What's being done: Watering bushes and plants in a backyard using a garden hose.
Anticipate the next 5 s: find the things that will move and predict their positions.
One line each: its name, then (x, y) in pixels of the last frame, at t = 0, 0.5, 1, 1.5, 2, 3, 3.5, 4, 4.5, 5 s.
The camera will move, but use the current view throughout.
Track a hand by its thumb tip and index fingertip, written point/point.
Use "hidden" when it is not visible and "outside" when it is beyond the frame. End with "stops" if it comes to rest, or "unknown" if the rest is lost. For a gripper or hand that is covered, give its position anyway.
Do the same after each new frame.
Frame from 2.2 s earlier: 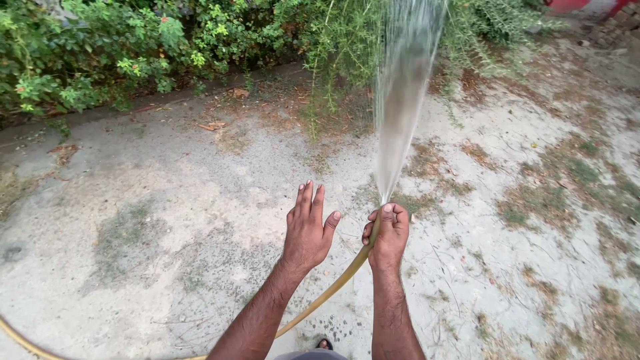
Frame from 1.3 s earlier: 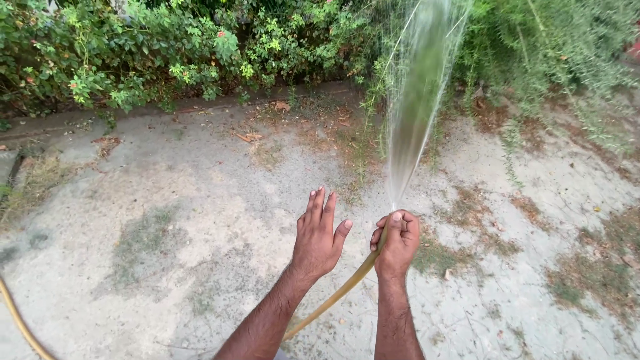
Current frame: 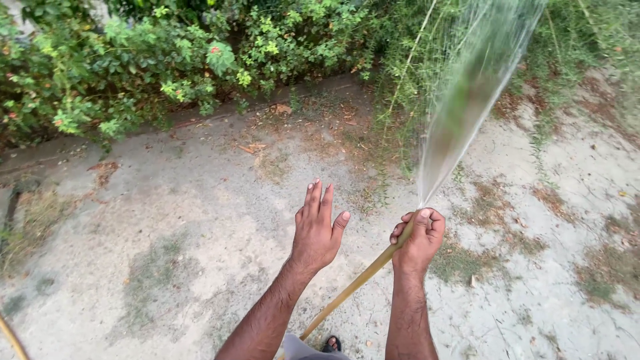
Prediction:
yellow garden hose: (358, 282) (375, 268) (363, 268) (361, 268) (361, 270) (417, 266) (438, 269) (503, 251) (547, 218) (565, 228)
left hand: (346, 214)/(328, 186) (370, 206)/(353, 178) unknown
right hand: (426, 212)/(422, 214) (443, 205)/(439, 207) (413, 201)/(408, 203) (413, 200)/(407, 202) (413, 200)/(407, 202) (464, 199)/(460, 201) (523, 183)/(517, 185) (595, 152)/(583, 157) outside (634, 125)/(623, 132)

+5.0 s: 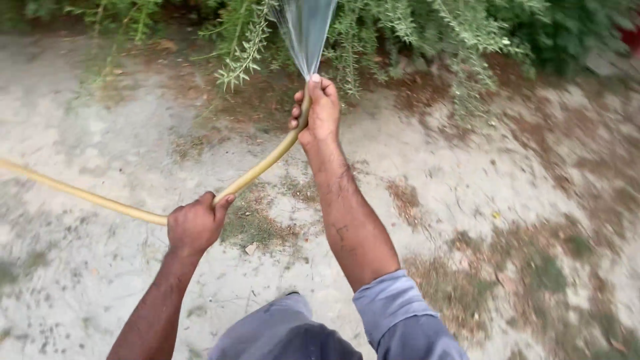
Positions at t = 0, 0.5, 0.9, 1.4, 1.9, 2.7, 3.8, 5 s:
yellow garden hose: (240, 184) (271, 221) (369, 238) (478, 267) (524, 240) (535, 199) (551, 233) outside
left hand: (233, 198)/(215, 210) (261, 240)/(242, 257) (358, 258)/(338, 274) (466, 287)/(446, 307) (513, 261)/(486, 280) (526, 220)/(497, 238) (544, 255)/(515, 271) (636, 290)/(605, 304)
right hand: (317, 78)/(312, 86) (339, 101)/(332, 107) (424, 105)/(414, 105) (522, 129)/(514, 134) (577, 108)/(568, 113) (580, 77)/(572, 83) (586, 116)/(580, 119) outside

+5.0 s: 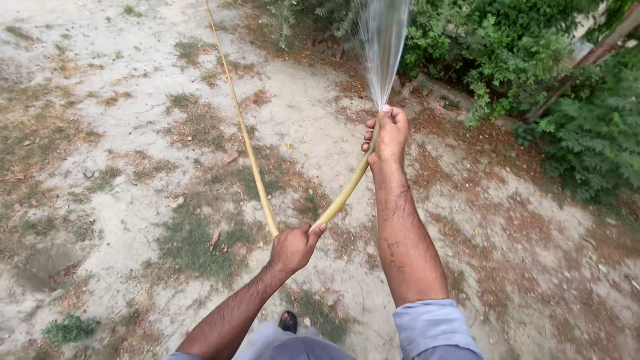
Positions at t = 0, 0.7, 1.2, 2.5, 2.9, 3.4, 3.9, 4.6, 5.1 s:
yellow garden hose: (333, 209) (306, 220) (286, 221) (337, 230) (347, 264) (353, 249) (336, 215) (323, 208) (338, 178)
left hand: (323, 226)/(307, 239) (296, 242)/(284, 257) (277, 241)/(262, 254) (321, 234)/(315, 226) (332, 193)/(316, 166) (352, 170)/(337, 148) (347, 128)/(337, 104) (338, 116)/(329, 90) (344, 102)/(334, 78)
right hand: (386, 107)/(382, 112) (343, 109)/(341, 114) (335, 110)/(332, 115) (401, 152)/(397, 155) (440, 183)/(439, 181) (440, 171)/(439, 172) (410, 129)/(409, 134) (387, 128)/(386, 129) (385, 109)/(383, 112)

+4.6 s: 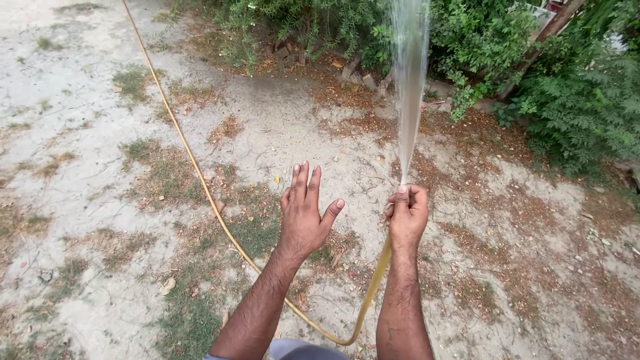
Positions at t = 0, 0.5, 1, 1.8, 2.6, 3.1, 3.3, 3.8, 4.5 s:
yellow garden hose: (358, 325) (362, 274) (366, 237) (319, 167) (214, 100) (209, 89) (205, 88) (208, 81) (198, 78)
left hand: (340, 201)/(315, 166) (339, 174)/(314, 143) (333, 159)/(311, 131) (275, 115)/(258, 90) (274, 74)/(257, 54) (268, 58)/(254, 40) (257, 54)/(246, 36) (252, 51)/(244, 35) (244, 49)/(234, 34)
right hand: (401, 190)/(399, 190) (388, 162)/(386, 164) (383, 143)/(379, 146) (336, 105)/(335, 108) (326, 70)/(325, 74) (316, 73)/(314, 77) (306, 78)/(306, 84) (295, 73)/(296, 79) (286, 66)/(286, 70)

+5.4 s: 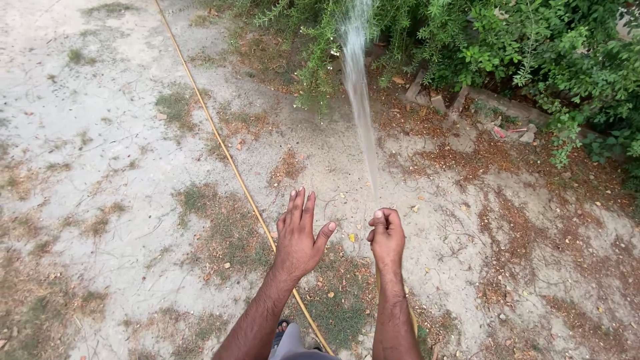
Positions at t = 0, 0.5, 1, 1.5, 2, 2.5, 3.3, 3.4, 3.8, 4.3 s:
yellow garden hose: (268, 235) (270, 215) (259, 192) (235, 164) (235, 154) (233, 152) (220, 155) (219, 156) (222, 166) (224, 180)
left hand: (333, 223)/(309, 193) (334, 212)/(311, 183) (317, 195)/(297, 166) (283, 178)/(267, 153) (274, 175)/(259, 150) (269, 172)/(254, 148) (263, 169)/(248, 145) (263, 169)/(249, 145) (273, 170)/(261, 145) (290, 178)/(281, 150)
right hand: (377, 212)/(374, 215) (375, 206)/(370, 207) (354, 197)/(353, 201) (324, 182)/(323, 186) (309, 179)/(308, 183) (317, 177)/(315, 179) (319, 171)/(318, 175) (330, 172)/(328, 175) (356, 177)/(355, 181) (382, 193)/(381, 196)

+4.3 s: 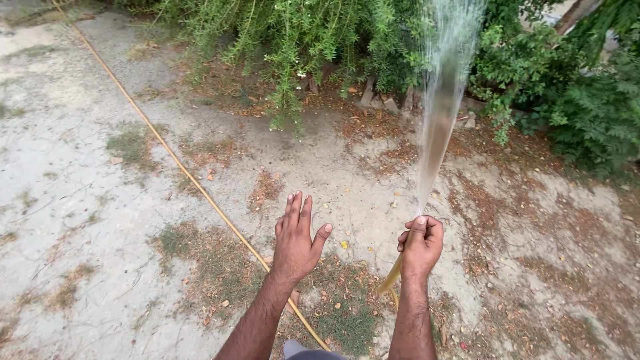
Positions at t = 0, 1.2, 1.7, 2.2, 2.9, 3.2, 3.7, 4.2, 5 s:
yellow garden hose: (246, 243) (239, 246) (242, 237) (236, 218) (198, 193) (185, 192) (194, 202) (203, 191) (179, 157)
left hand: (329, 226)/(307, 197) (336, 211)/(314, 183) (338, 198)/(316, 172) (332, 186)/(312, 161) (319, 171)/(304, 144) (317, 168)/(301, 142) (337, 154)/(317, 129) (336, 146)/(318, 124) (309, 125)/(292, 105)
right hand: (421, 218)/(418, 221) (417, 208)/(414, 211) (420, 191)/(415, 194) (407, 174)/(402, 176) (391, 157)/(387, 160) (389, 152)/(386, 155) (404, 139)/(399, 142) (390, 133)/(387, 134) (362, 110)/(359, 112)

